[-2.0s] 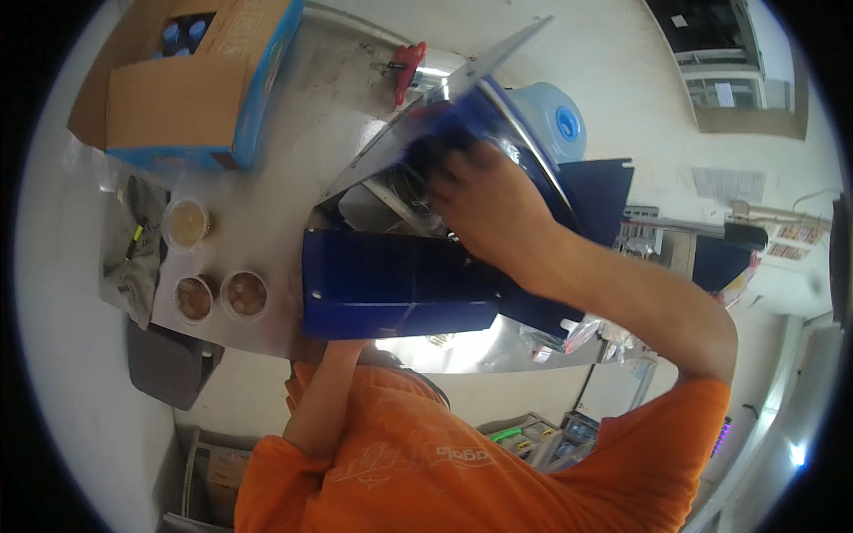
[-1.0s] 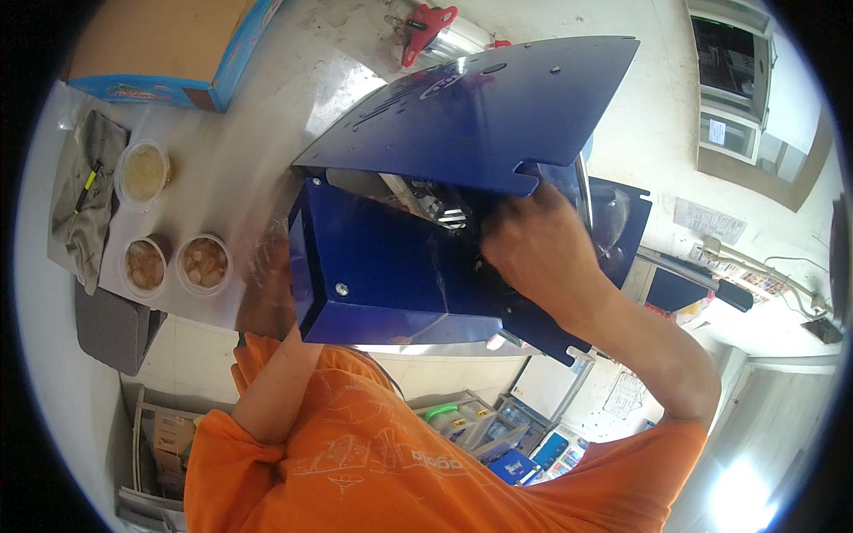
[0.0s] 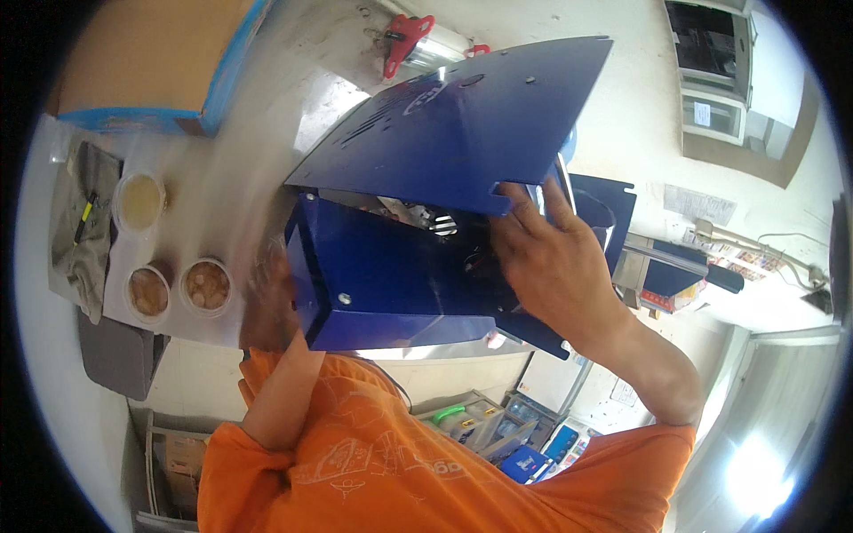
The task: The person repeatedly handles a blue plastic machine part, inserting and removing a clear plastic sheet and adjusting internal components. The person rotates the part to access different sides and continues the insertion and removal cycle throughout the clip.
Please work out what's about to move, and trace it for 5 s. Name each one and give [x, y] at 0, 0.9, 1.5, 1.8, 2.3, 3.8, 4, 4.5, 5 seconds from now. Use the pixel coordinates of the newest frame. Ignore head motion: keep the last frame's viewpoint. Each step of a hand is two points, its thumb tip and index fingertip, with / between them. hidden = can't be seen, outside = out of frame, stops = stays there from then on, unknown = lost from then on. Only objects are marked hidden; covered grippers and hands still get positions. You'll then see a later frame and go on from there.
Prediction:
blue cup sealer housing: [486, 220] [486, 220] [486, 220] [486, 220] [486, 220] [486, 220] [486, 220] [491, 148] [500, 197]
clear plastic sealing film: [593, 220] [526, 284] [526, 284] [512, 269] [510, 263] [481, 252] [475, 253] [442, 241] [496, 303]
left hand: [359, 272]/[350, 248] [327, 284]/[322, 266] [332, 302]/[332, 289] [310, 279]/[304, 261] [296, 255]/[282, 210] [263, 274]/[266, 233] [376, 266]/[358, 198] [431, 185]/[385, 116] [436, 188]/[430, 197]
right hand: [510, 260]/[507, 235] [451, 387]/[454, 364] [386, 298]/[380, 271] [373, 284]/[369, 255] [394, 277]/[398, 246] [374, 307]/[370, 267] [366, 312]/[366, 271] [485, 259]/[481, 196] [503, 369]/[535, 298]

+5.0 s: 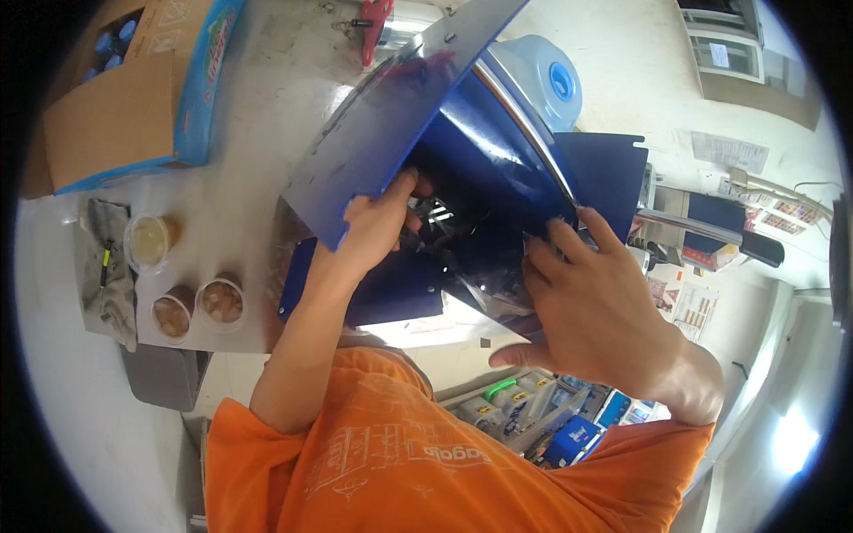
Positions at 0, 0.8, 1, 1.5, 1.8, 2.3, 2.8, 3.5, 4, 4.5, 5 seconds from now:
blue cup sealer housing: [486, 167] [467, 137] [476, 151] [502, 179] [491, 202] [487, 195] [467, 167] [467, 129] [471, 122] [477, 109] [501, 113]
clear plastic sealing film: [493, 286] [495, 256] [495, 256] [519, 257] [536, 264] [528, 254] [524, 276] stops
left hand: [414, 169]/[414, 179] [384, 190]/[360, 156] [385, 179]/[365, 165] [482, 287]/[479, 235] [516, 308]/[508, 257] [501, 288]/[487, 247] [457, 228]/[399, 169] [524, 202]/[467, 158] [535, 182]/[437, 142] [514, 165]/[447, 129] [551, 169]/[485, 115]
right hand: [505, 359]/[542, 275] [518, 188]/[554, 109] [508, 200]/[543, 135] [509, 195]/[540, 134] [523, 206]/[541, 138] [519, 201]/[538, 131] [504, 184]/[534, 132] [518, 175]/[525, 105] [532, 177]/[532, 86] [558, 211]/[557, 111] [557, 213]/[564, 123]

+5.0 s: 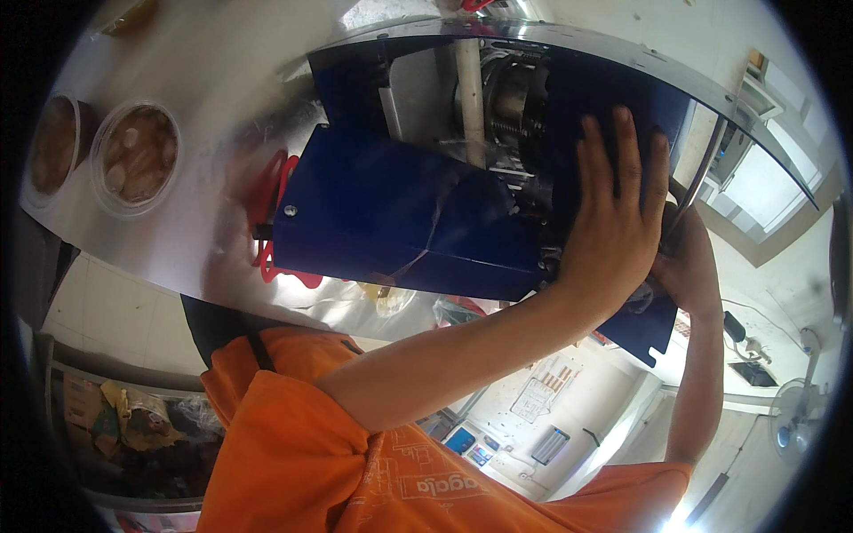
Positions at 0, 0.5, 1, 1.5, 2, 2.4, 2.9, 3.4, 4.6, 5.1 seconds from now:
blue cup sealer housing: [606, 140] [610, 144] [610, 140] [595, 154] [596, 132] [635, 123] outside [517, 70] [557, 135] [560, 135]
left hand: [650, 212]/[646, 142] [655, 218]/[647, 150] [632, 271]/[617, 208] [549, 278]/[526, 235] [569, 241]/[560, 164] [632, 163]/[582, 42] [614, 105]/outside [661, 198]/[480, 12] [654, 220]/[471, 79] [647, 225]/[473, 78]
right hand: [629, 248]/[652, 181] [631, 232]/[653, 172] [623, 241]/[652, 170] [620, 248]/[653, 169] [613, 248]/[650, 173] [604, 226]/[636, 174] [655, 387]/[681, 365] [621, 199]/[625, 192] [565, 59]/[549, 31] [577, 63]/[560, 43]

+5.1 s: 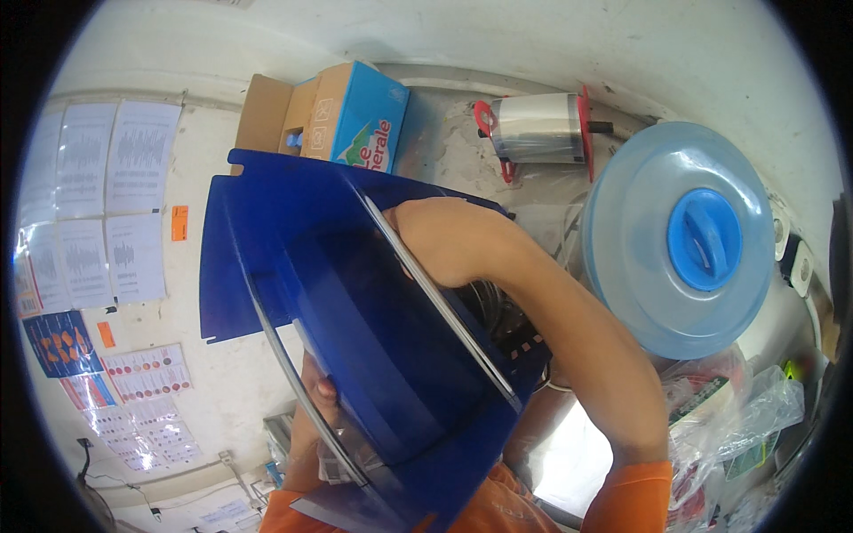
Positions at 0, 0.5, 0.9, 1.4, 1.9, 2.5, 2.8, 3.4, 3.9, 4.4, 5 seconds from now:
blue cup sealer housing: [380, 340] [387, 340] [378, 333] [374, 338] [372, 339] [374, 344] [378, 343] [389, 350] [387, 341] [383, 334] [360, 281]
left hand: [314, 388]/[331, 331] [310, 382]/[327, 328] [307, 380]/[328, 333] [303, 374]/[320, 327] [305, 376]/[322, 328] [281, 357]/[305, 339] [307, 371]/[327, 328] [327, 409]/[326, 340] [310, 361]/[326, 342] [334, 392]/[331, 325] [325, 330]/[334, 280]
right hand: [413, 256]/[404, 250] [423, 279]/[443, 269] [486, 339]/[473, 345] [406, 243]/[414, 246] [412, 271]/[394, 234] [417, 277]/[394, 243] [409, 272]/[382, 228] [473, 303]/[469, 323] [469, 339]/[478, 318] [453, 349]/[450, 309] [433, 293]/[434, 279]

